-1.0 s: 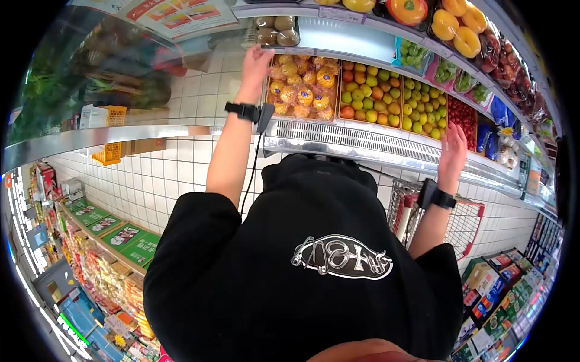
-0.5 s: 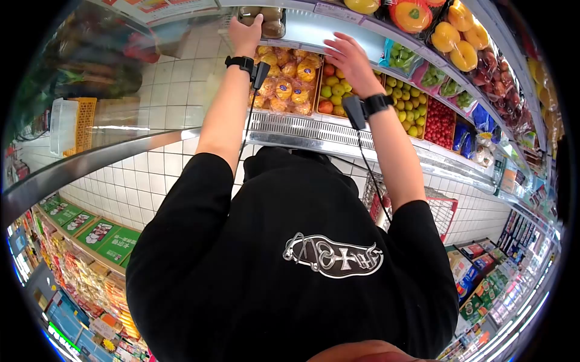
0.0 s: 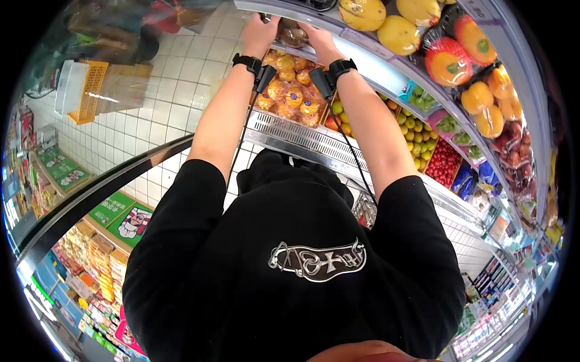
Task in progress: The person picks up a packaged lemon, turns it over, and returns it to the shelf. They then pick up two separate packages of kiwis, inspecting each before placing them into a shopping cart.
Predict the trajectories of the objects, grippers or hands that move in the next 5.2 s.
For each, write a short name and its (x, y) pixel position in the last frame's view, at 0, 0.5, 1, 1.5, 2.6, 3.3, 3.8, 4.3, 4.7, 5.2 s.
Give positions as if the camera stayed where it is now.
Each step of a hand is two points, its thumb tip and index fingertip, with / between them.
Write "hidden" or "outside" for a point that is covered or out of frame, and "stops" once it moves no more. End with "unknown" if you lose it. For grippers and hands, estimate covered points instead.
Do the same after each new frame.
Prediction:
plastic-wrapped tray of kiwis: (286, 30) (296, 44) (323, 94) (361, 155) (366, 179) (363, 186) (364, 188) (374, 194) (372, 189) (357, 188)
left hand: (279, 13)/(265, 11) (290, 27)/(275, 28) (315, 92)/(306, 79) (350, 150)/(345, 122) (351, 151)/(361, 141) (335, 137)/(355, 134) (334, 145)/(352, 145) (352, 191)/(365, 165) (354, 196)/(364, 164) (338, 204)/(346, 146)
right hand: (297, 21)/(300, 25) (307, 36)/(306, 34) (341, 97)/(338, 82) (396, 151)/(386, 133) (411, 174)/(399, 145) (388, 203)/(396, 165) (384, 212)/(407, 164) (407, 193)/(395, 169) (400, 197)/(406, 158) (349, 217)/(409, 172)

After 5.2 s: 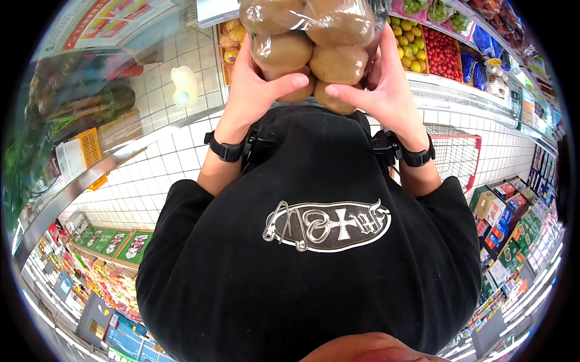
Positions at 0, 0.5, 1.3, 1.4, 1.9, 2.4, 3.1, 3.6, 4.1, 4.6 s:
plastic-wrapped tray of kiwis: (313, 50) (306, 130) (372, 123) (384, 129) (432, 153) (453, 197) (426, 150) (421, 140) (425, 138) hidden
left hand: (306, 79)/(283, 28) (263, 109)/(242, 76) (357, 117)/(359, 91) (380, 118)/(380, 108) (442, 159)/(449, 137) (445, 167)/(452, 152) (401, 150)/(409, 133) (402, 151)/(414, 134) (415, 152)/(424, 138) (302, 109)/(303, 91)
right hand: (331, 90)/(365, 17) (311, 124)/(294, 73) (403, 131)/(409, 107) (418, 139)/(421, 117) (457, 178)/(458, 153) (463, 201)/(461, 196) (433, 150)/(431, 156) (427, 139)/(427, 144) (436, 156)/(436, 154) (484, 102)/(484, 91)

